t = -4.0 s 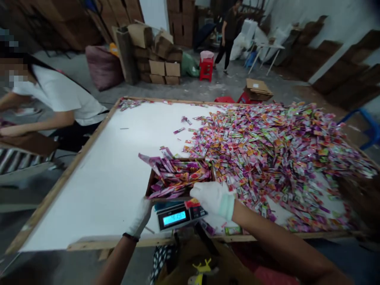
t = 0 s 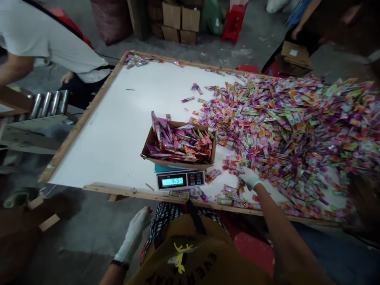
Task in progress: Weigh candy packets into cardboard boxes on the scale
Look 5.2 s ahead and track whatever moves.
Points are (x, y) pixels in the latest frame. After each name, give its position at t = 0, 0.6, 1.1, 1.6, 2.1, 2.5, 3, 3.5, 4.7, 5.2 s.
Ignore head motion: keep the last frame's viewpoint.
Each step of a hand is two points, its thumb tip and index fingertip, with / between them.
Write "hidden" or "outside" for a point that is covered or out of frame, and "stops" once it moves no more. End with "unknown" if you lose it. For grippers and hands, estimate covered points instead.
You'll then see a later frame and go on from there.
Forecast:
cardboard box of candy packets: (180, 146) (180, 146) (180, 146) (180, 146) (180, 146) (180, 146) (180, 146) (177, 145) hidden (92, 110)
small bunch of pink and red candy packets: (236, 169) (185, 130) (247, 128) (204, 143) (175, 131) (243, 101) (234, 122) (244, 152) (169, 161) (162, 173)
left hand: (145, 208)/(149, 209) (147, 206)/(150, 207) (128, 187)/(132, 188) (136, 124)/(141, 124) (122, 147)/(128, 145) (110, 162)/(113, 161) (120, 134)/(127, 133) (137, 116)/(148, 119) unknown
right hand: (232, 172)/(233, 172) (199, 133)/(187, 127) (231, 137)/(233, 135) (198, 153)/(194, 142) (172, 139)/(173, 133) (207, 124)/(224, 125) (208, 131)/(213, 127) (228, 151)/(234, 152) (162, 166)/(164, 169) (151, 173)/(156, 170)

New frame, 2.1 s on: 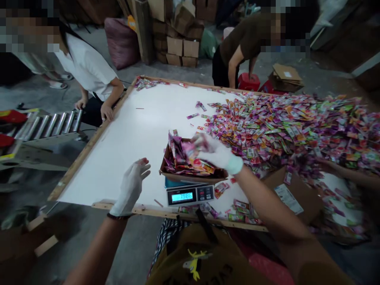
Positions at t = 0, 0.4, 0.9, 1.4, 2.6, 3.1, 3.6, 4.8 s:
cardboard box of candy packets: (194, 162) (194, 162) (194, 162) (193, 159) hidden (111, 128) (122, 108) (122, 108)
cardboard box of candy packets: (291, 196) (291, 196) (291, 196) (291, 196) (291, 196) (291, 196) (291, 196) (279, 182)
small bunch of pink and red candy packets: (193, 147) (256, 123) (248, 139) (257, 166) (183, 175) (177, 186) (169, 170) (295, 207)
left hand: (142, 162)/(145, 160) (129, 177)/(131, 176) (144, 151)/(148, 149) (159, 135)/(165, 136) unknown
right hand: (191, 154)/(191, 149) (225, 142)/(239, 142) (225, 147)/(228, 144) (242, 164)/(247, 165) (177, 180)/(179, 182) (167, 187)/(171, 184) (158, 168)/(163, 169) (316, 217)/(304, 205)

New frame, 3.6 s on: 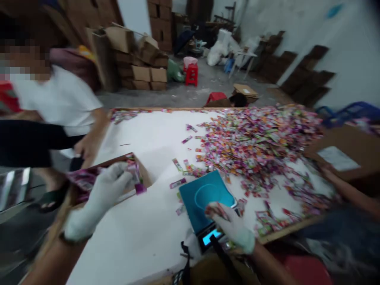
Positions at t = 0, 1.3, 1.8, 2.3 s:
cardboard box of candy packets: (344, 154) (314, 184) (262, 181) (226, 192)
small bunch of pink and red candy packets: (217, 212) (317, 202) (284, 214) (280, 185)
right hand: (208, 215)/(206, 212) (337, 205)/(322, 197) (291, 204)/(284, 201) (276, 194)/(266, 185)

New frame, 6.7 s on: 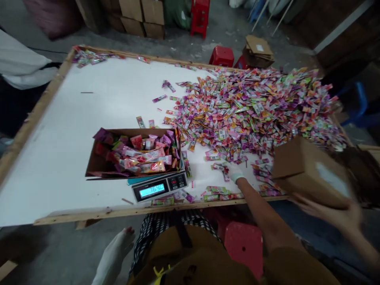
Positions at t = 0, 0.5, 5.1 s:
cardboard box of candy packets: (312, 173) (312, 173) (302, 132)
left hand: (124, 230)/(129, 230) (127, 227)/(132, 226) (238, 131)/(241, 139)

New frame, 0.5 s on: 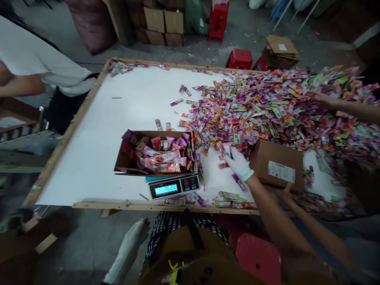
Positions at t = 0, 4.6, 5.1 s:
cardboard box of candy packets: (277, 166) (363, 138) (230, 150)
left hand: (142, 220)/(146, 220) (255, 135)/(257, 143) unknown
right hand: (222, 154)/(223, 154) outside (254, 184)/(250, 187)

